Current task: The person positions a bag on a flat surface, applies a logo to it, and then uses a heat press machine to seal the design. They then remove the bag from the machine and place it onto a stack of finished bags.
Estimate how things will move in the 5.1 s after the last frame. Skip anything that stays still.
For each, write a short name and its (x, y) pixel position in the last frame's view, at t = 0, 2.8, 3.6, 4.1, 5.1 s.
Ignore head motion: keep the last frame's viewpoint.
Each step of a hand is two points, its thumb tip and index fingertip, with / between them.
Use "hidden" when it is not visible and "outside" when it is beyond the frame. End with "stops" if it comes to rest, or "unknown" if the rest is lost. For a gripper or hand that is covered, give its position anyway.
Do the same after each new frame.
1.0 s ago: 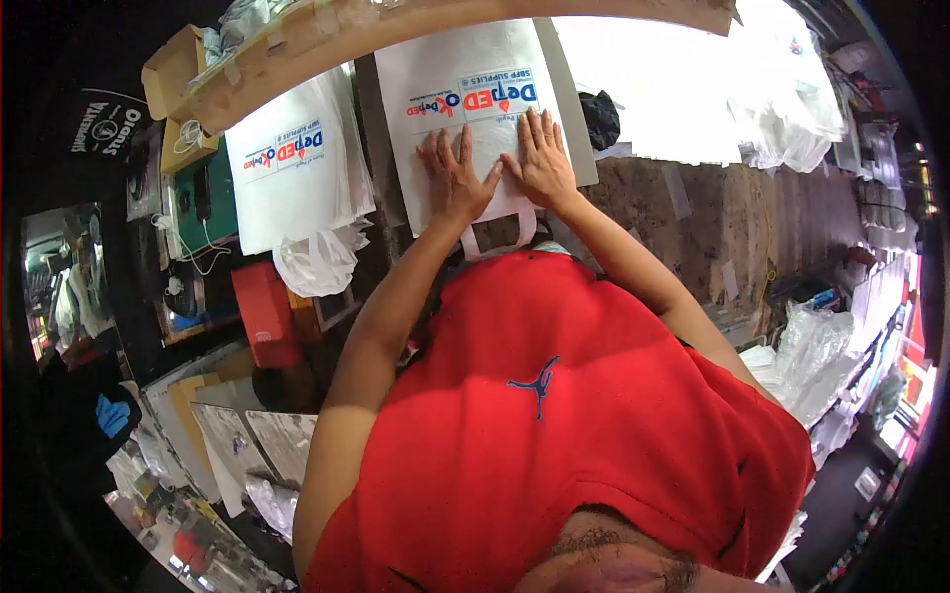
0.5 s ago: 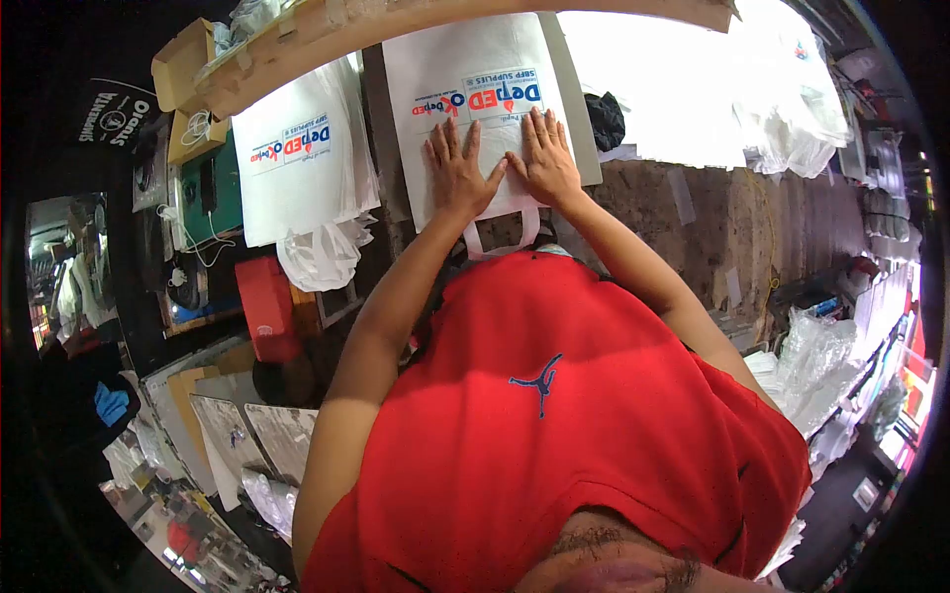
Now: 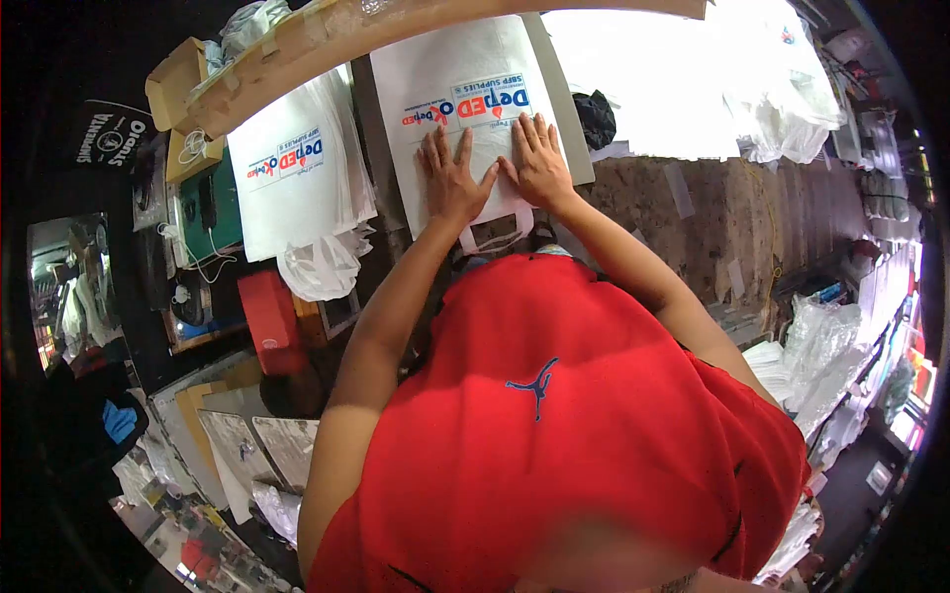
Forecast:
white tote bag: (465, 126) (491, 216) stops
red heat press upper platen with handle: (423, 15) (475, 80) (457, 73) (493, 89) (520, 85)
black cloth wad: (595, 119) (595, 119) (595, 119) (596, 117) (650, 122)
left hand: (496, 163)/(467, 124) (585, 358)/(616, 311) (517, 154)/(498, 89) (510, 136)/(486, 103) (502, 135)/(494, 127)

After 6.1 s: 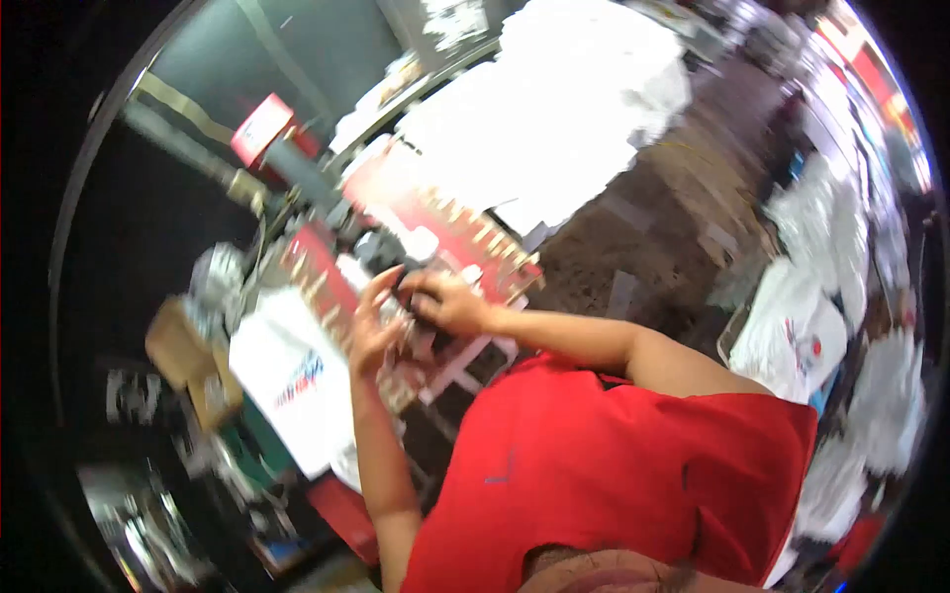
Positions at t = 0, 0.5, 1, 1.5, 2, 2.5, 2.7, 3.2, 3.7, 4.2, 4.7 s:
red heat press upper platen with handle: (404, 267) (424, 249) (380, 271) (385, 280) (389, 278) (385, 288) (381, 289) (398, 294) (385, 294) (347, 266) (347, 266)
black cloth wad: (420, 301) (434, 325) (419, 327) (682, 337) (682, 345) (447, 336) (433, 343) (434, 343) (431, 338) (502, 384) (505, 378)
left hand: (406, 316)/(395, 271) (369, 245)/(335, 252) (366, 244)/(333, 261) (363, 246)/(333, 264) (364, 246)/(334, 263) (367, 243)/(343, 269) (365, 244)/(354, 264) (360, 241)/(351, 255) (374, 299)/(370, 312) (487, 408)/(472, 393) (490, 372)/(459, 342)
right hand: (415, 300)/(407, 287) (429, 349)/(428, 318) (412, 336)/(410, 314) (655, 357)/(642, 350) (651, 358)/(643, 353) (451, 344)/(432, 317) (438, 351)/(413, 327) (435, 350)/(420, 322) (436, 343)/(414, 313) (498, 389)/(485, 375) (493, 374)/(481, 365)

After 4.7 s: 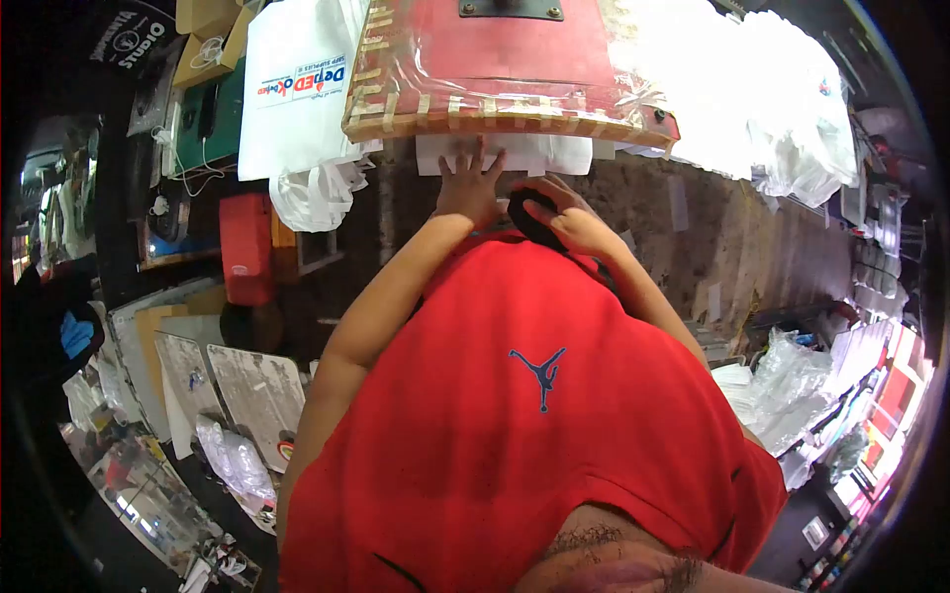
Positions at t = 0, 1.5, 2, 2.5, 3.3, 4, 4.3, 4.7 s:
black cloth wad: (534, 216) hidden hidden (514, 64) (491, 48) (427, 40) (445, 31) (445, 49)
left hand: (506, 199)/(504, 149) (477, 183)/(464, 141) (477, 181)/(469, 137) (482, 181)/(470, 141) (479, 174)/(469, 143) (456, 115)/(437, 100) (439, 100)/(429, 88) (437, 87)/(440, 76)
right hand: (527, 203)/(519, 184) (421, 40)/(429, 30) (557, 30)/(565, 25) (506, 60)/(514, 47) (483, 40)/(491, 26) (418, 56)/(411, 34) (444, 40)/(430, 19) (438, 78)/(436, 53)

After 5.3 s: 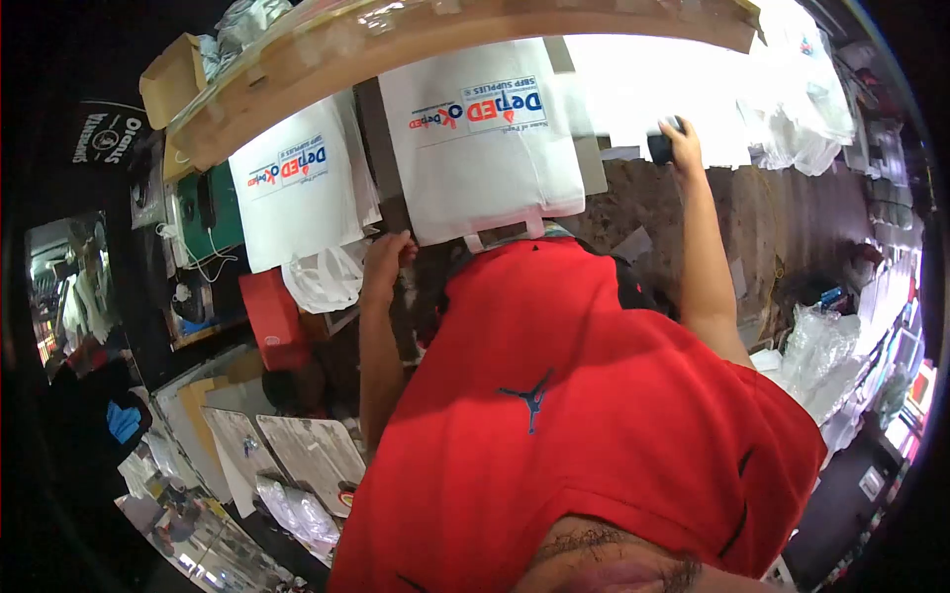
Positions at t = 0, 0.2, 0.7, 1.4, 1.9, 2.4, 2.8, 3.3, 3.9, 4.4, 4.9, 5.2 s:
white tote bag: (478, 136) (483, 136) (490, 134) (439, 140) (271, 175) (296, 173) stops
white tote bag: hidden hidden hidden hidden hidden hidden (707, 105) (735, 130) (756, 245) (569, 150) (458, 131) (462, 123)
black cloth wad: (661, 147) (691, 228) (606, 122) stops
clear logo transfer film: (626, 145) (647, 184) (626, 161) (626, 161) (626, 161) (626, 161) (626, 161) hidden hidden hidden hidden hidden
left hand: (405, 228)/(411, 238) (419, 231)/(423, 240) (438, 224)/(449, 222) (380, 214)/(381, 205) (248, 250)/(252, 260) (274, 254)/(272, 269) (449, 190)/(436, 193) (688, 160)/(678, 181) (730, 236)/(735, 218) (497, 196)/(492, 183) (427, 177)/(403, 150) (430, 167)/(413, 133)
right hand: (660, 116)/(667, 109) (683, 214)/(689, 199) (625, 128)/(611, 101) (533, 204)/(528, 217) (314, 215)/(329, 217) (534, 145)/(535, 149) (701, 153)/(714, 147) (732, 166)/(720, 167) (668, 316)/(657, 307) (623, 246)/(617, 238) (748, 153)/(778, 136) (779, 156)/(788, 130)

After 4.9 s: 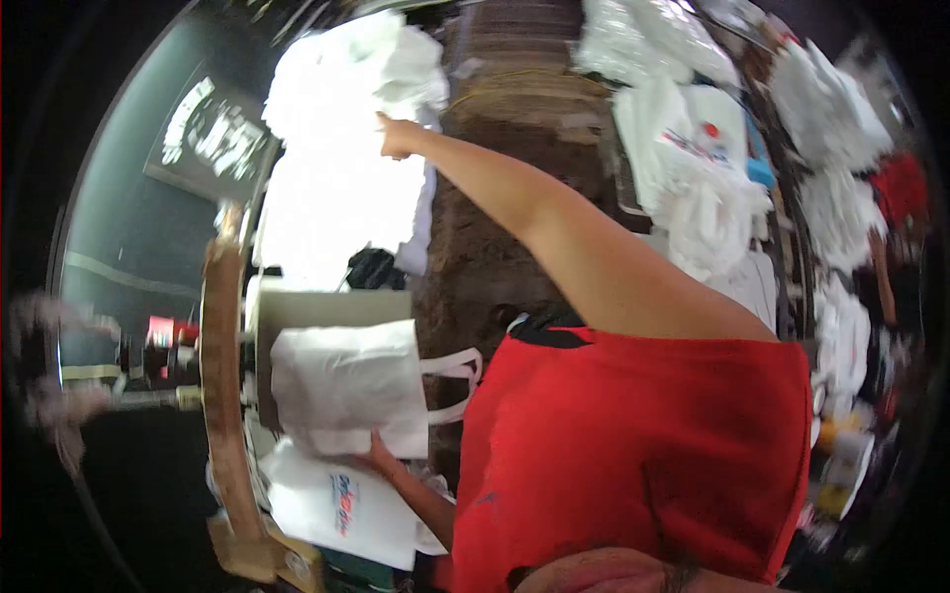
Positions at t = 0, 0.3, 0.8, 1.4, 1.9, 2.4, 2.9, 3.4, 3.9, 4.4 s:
clear logo transfer film: hidden hidden hidden hidden hidden hidden hidden hidden (298, 288) (336, 381)
left hand: (373, 424)/(351, 431) (365, 420)/(339, 421) (361, 428)/(338, 439) (387, 442)/(380, 446) (388, 441)/(382, 449) (372, 348)/(333, 340) (373, 344)/(317, 335) (370, 346)/(314, 334) (369, 350)/(312, 350) (335, 408)/(324, 416)
right hand: (386, 155)/(374, 120) (392, 118)/(374, 103) (390, 135)/(390, 133) (386, 341)/(387, 322) (389, 331)/(386, 312) (386, 328)/(384, 310) (379, 310)/(379, 301) (344, 243)/(352, 239) (293, 311)/(291, 304) (332, 410)/(324, 399)

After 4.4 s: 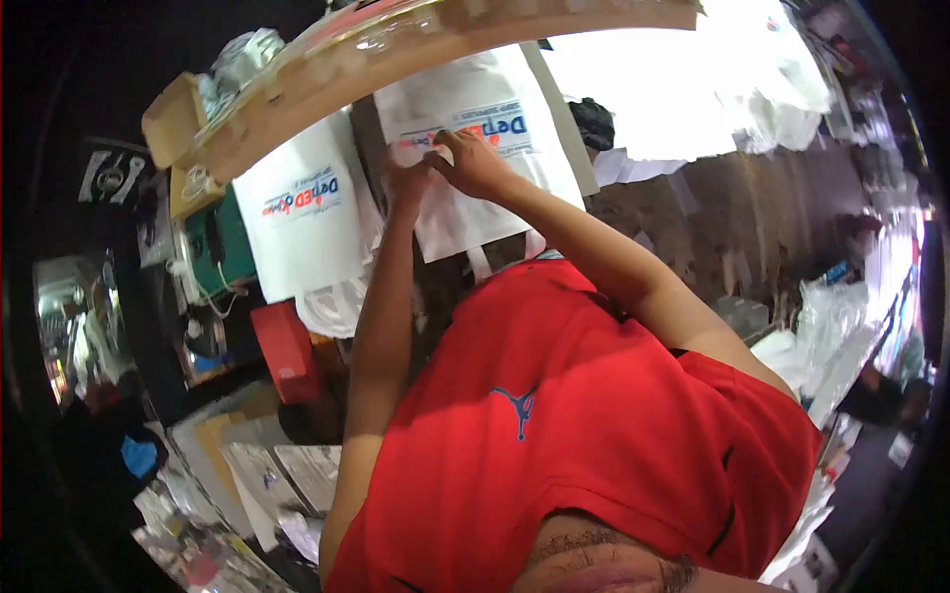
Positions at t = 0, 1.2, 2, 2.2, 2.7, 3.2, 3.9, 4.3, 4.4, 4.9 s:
left hand: (435, 152)/(413, 139) (415, 160)/(390, 148) (504, 178)/(477, 143) (500, 179)/(467, 148) (499, 178)/(467, 147) (499, 177)/(472, 148) (499, 176)/(473, 146) (499, 175)/(473, 145) (499, 170)/(474, 143) (493, 146)/(478, 123)
right hand: (440, 155)/(446, 138) (750, 396)/(749, 397) (506, 179)/(524, 136) (506, 172)/(529, 127) stops

